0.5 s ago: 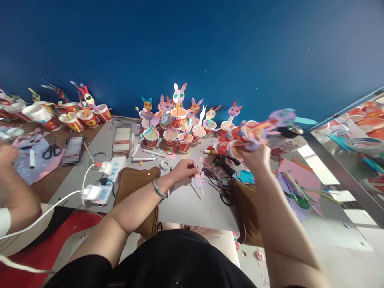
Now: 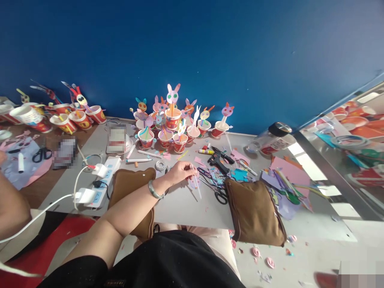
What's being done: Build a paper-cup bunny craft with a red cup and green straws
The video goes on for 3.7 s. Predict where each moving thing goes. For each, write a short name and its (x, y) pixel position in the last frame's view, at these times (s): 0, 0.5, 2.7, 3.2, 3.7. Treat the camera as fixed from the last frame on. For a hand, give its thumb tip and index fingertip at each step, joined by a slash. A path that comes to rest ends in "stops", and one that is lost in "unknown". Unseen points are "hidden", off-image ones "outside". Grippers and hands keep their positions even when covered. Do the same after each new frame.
red cup crafts with purple bunny: (248, 200) (254, 271) stops
red cup crafts with dark pink bunny: (220, 126) (220, 126) (183, 126) (222, 153) (286, 286)
thin white straw: (198, 188) (197, 187) (194, 183) (194, 182) (197, 184)

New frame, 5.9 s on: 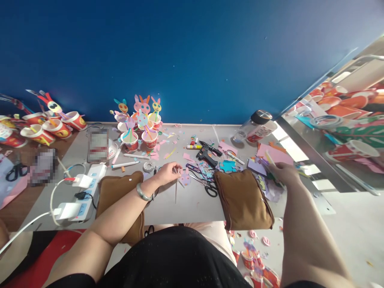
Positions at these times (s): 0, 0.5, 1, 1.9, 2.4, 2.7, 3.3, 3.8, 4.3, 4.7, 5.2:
thin white straw: (176, 190) (175, 191) (174, 192) (170, 196) stops
green straws: (271, 170) (283, 172) (296, 174) (240, 186) (189, 190) (185, 185) (186, 188) (184, 205) (186, 195) (182, 187) (179, 176)
yellow and pale straw bundle: (269, 161) (283, 166) (299, 172) (248, 190) (207, 193) (248, 173) (230, 162) (230, 162) (230, 162) (230, 162) hidden
left hand: (181, 176)/(182, 170) (182, 172)/(182, 170) (182, 173)/(184, 173) (193, 177)/(192, 182) (192, 199)/(200, 191) (188, 188)/(199, 186) (196, 190)/(196, 194) (197, 210)/(189, 211) (194, 198)/(193, 202) (194, 186)/(194, 186) (191, 180)/(190, 178)

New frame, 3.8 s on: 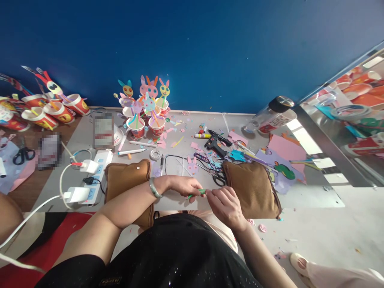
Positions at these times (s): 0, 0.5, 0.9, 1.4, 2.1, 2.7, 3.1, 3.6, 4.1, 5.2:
green straws: (196, 194) (198, 184) (197, 176) (195, 165) (192, 163) (192, 163) (189, 156) (185, 151) (188, 155) (187, 155)
left hand: (208, 199)/(198, 200) (205, 187)/(203, 191) (207, 176)/(204, 175) (203, 169)/(200, 167) (202, 167)/(202, 165) (201, 166)/(200, 165) (195, 154)/(194, 156) (190, 148)/(189, 148) (194, 152)/(193, 152) (189, 148)/(187, 148)
right hand: (209, 195)/(202, 193) (296, 191)/(298, 196) (278, 183)/(279, 189) (198, 160)/(200, 164) (196, 161)/(196, 160) (199, 157)/(197, 159) (212, 165)/(210, 168) (200, 184)/(202, 182) (184, 165)/(185, 171) (188, 165)/(188, 167)

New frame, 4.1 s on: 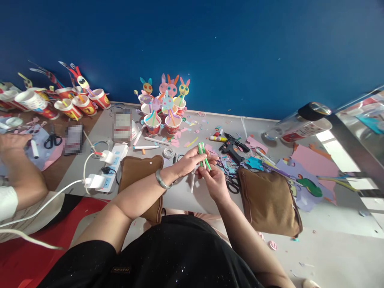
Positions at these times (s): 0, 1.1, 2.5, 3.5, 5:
green straws: (203, 156) (202, 156) (198, 151) (201, 152) (196, 149)
left hand: (211, 154)/(209, 154) (206, 149)/(203, 150) (203, 144)/(199, 145) (208, 148)/(204, 149) (204, 145)/(206, 147)
right hand: (199, 166)/(198, 172) (202, 167)/(201, 169) (199, 172)/(201, 178) (207, 163)/(210, 168) (204, 167)/(202, 172)

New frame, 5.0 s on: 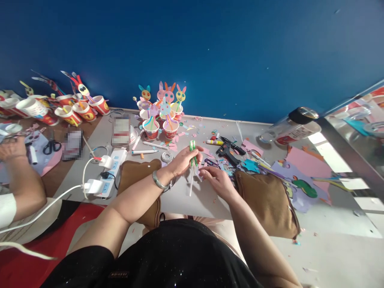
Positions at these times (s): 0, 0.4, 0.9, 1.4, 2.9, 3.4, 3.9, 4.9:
green straws: (193, 153) (195, 157) (202, 156) (203, 203) (190, 146) stops
roll of tape: (256, 154) (256, 154) (256, 154) (253, 152) (207, 149) (202, 150) (201, 151) (197, 155)
left hand: (200, 148)/(202, 150) (201, 150)/(203, 153) (206, 156)/(205, 164) (203, 212)/(197, 212) (206, 153)/(201, 147) (203, 152)/(197, 148) (197, 144)/(193, 151) (199, 145)/(199, 153)
right hand: (201, 170)/(200, 175) (193, 168)/(194, 177) (209, 164)/(209, 168) (252, 153)/(252, 153) (210, 143)/(202, 151) (199, 155)/(200, 154) (200, 155)/(202, 161) (201, 158)/(199, 147)

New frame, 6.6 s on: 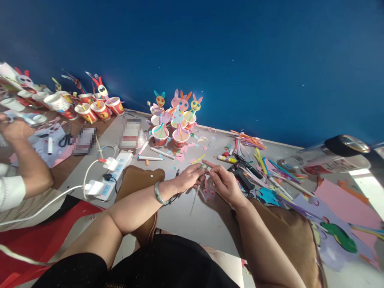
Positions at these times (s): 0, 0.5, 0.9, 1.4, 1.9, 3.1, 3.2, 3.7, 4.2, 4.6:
roll of tape: (206, 172) (207, 174) (211, 178) (206, 180) (205, 183) (208, 183) (207, 184) (205, 186) (202, 185) (201, 186)
black-handled scissors: hidden hidden hidden hidden hidden (232, 218) (232, 218) (235, 210) (238, 215) (236, 209)
left hand: (211, 168)/(202, 173) (211, 168)/(206, 173) (210, 173)/(208, 167) (206, 168)/(202, 170) (206, 162)/(199, 167) (211, 175)/(205, 176) (211, 178)/(206, 179) (208, 176)/(202, 179) stops
right hand: (210, 173)/(209, 177) (212, 172)/(213, 178) (213, 167)/(214, 174) (205, 172)/(208, 173) (207, 171)/(209, 175) (207, 167)/(210, 173) (212, 166)/(214, 171) (237, 212)/(239, 213) (242, 220)/(246, 217) (231, 212)/(237, 210)

